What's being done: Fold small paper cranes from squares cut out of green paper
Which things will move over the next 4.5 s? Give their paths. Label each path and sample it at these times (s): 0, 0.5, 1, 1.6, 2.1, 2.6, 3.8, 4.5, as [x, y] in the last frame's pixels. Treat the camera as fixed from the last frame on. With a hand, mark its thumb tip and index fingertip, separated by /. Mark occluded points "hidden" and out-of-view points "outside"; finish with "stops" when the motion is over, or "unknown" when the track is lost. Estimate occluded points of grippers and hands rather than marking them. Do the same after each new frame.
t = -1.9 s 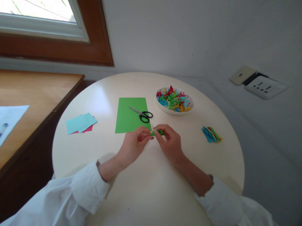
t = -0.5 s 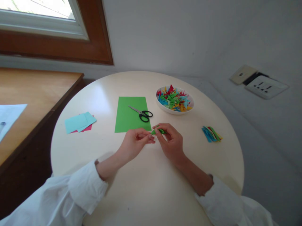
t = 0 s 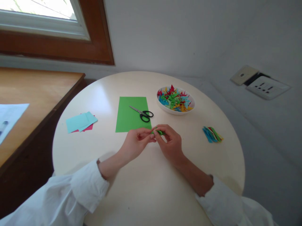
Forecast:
small green folded paper crane: [157, 132] [157, 133] [157, 133] [149, 128] [152, 128] [154, 128] [153, 131] [154, 132]
left hand: [159, 135]/[156, 135] [158, 135]/[155, 136] [159, 135]/[155, 137] [153, 133]/[150, 127] [152, 129]/[154, 128] [152, 129]/[153, 130] [153, 129]/[151, 132] [152, 130]/[150, 131]

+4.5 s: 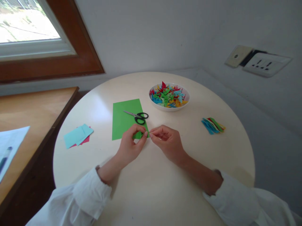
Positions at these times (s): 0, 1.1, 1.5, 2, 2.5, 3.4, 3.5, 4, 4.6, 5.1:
small green folded paper crane: [148, 134] [147, 135] [147, 133] [148, 133] [147, 130] stops
left hand: [146, 133]/[144, 134] [146, 132]/[144, 132] [144, 131]/[142, 131] [145, 132]/[142, 131] [145, 131]/[144, 129] [150, 133]/[143, 131] [151, 134]/[143, 128] [151, 131]/[141, 125] [148, 132]/[140, 127] [148, 131]/[141, 129]
right hand: [150, 135]/[152, 137] [149, 134]/[153, 133] [150, 131]/[154, 129] [150, 132]/[153, 130] [151, 131]/[153, 130] [151, 131]/[151, 131] [150, 131]/[150, 132] [151, 131]/[149, 133] [150, 132]/[145, 132] [151, 131]/[144, 131]

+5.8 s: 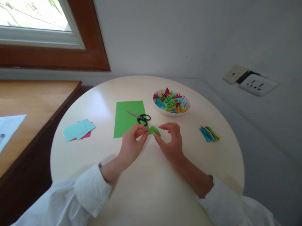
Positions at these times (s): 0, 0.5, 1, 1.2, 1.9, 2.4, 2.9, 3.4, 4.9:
left hand: [149, 133]/[146, 131] [151, 135]/[151, 134] [155, 136]/[149, 136] [154, 135]/[150, 135] [154, 135]/[148, 137] [155, 134]/[149, 131] [152, 132]/[149, 135] [151, 132]/[150, 134] [147, 127]/[143, 136]
right hand: [155, 132]/[157, 129] [153, 137]/[155, 137] [154, 137]/[155, 137] [154, 136]/[154, 137] [153, 135]/[154, 137] [152, 135]/[154, 137] [150, 135]/[153, 133] [148, 136]/[151, 139] [156, 129]/[157, 136]

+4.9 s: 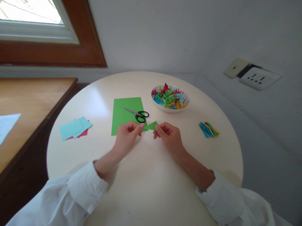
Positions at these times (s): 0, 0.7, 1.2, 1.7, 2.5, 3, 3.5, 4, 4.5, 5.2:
left hand: [145, 124]/[141, 133] [148, 131]/[148, 130] [148, 132]/[149, 133] [149, 131]/[148, 132] [149, 131]/[148, 133] [151, 131]/[146, 132] [154, 130]/[146, 131] [153, 130]/[146, 130] [155, 132]/[145, 129] [151, 131]/[145, 129]
right hand: [154, 126]/[155, 133] [152, 128]/[156, 128] [150, 133]/[151, 131] [151, 131]/[153, 131] [152, 130]/[152, 132] [152, 131]/[153, 132] [152, 131]/[153, 132] [152, 131]/[153, 132] [152, 131]/[152, 132] [151, 130]/[149, 131]

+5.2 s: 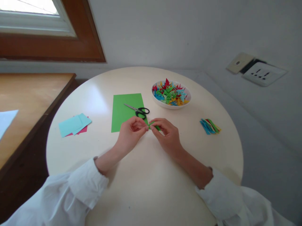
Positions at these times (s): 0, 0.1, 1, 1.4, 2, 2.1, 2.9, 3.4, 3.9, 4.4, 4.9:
small green folded paper crane: [152, 127] [151, 126] [146, 124] [148, 127] [148, 127] [148, 127] [149, 130] [149, 130] [149, 130] [147, 129] [148, 127]

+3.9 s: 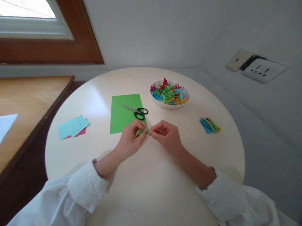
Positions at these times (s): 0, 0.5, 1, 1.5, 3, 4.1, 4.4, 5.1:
small green folded paper crane: [147, 131] [146, 129] [146, 128] [146, 128] [148, 125] stops
left hand: [149, 130]/[143, 132] [147, 129]/[142, 131] [146, 128]/[141, 130] [147, 127]/[141, 130] [148, 127]/[143, 130] [147, 131]/[146, 124] [148, 129]/[146, 123] [146, 129]/[145, 126]
right hand: [148, 132]/[153, 132] [149, 129]/[153, 125] [148, 128]/[153, 125] [149, 127]/[154, 127] [151, 127]/[153, 126] [151, 128]/[146, 130] [152, 128]/[145, 129] [152, 126]/[153, 125]

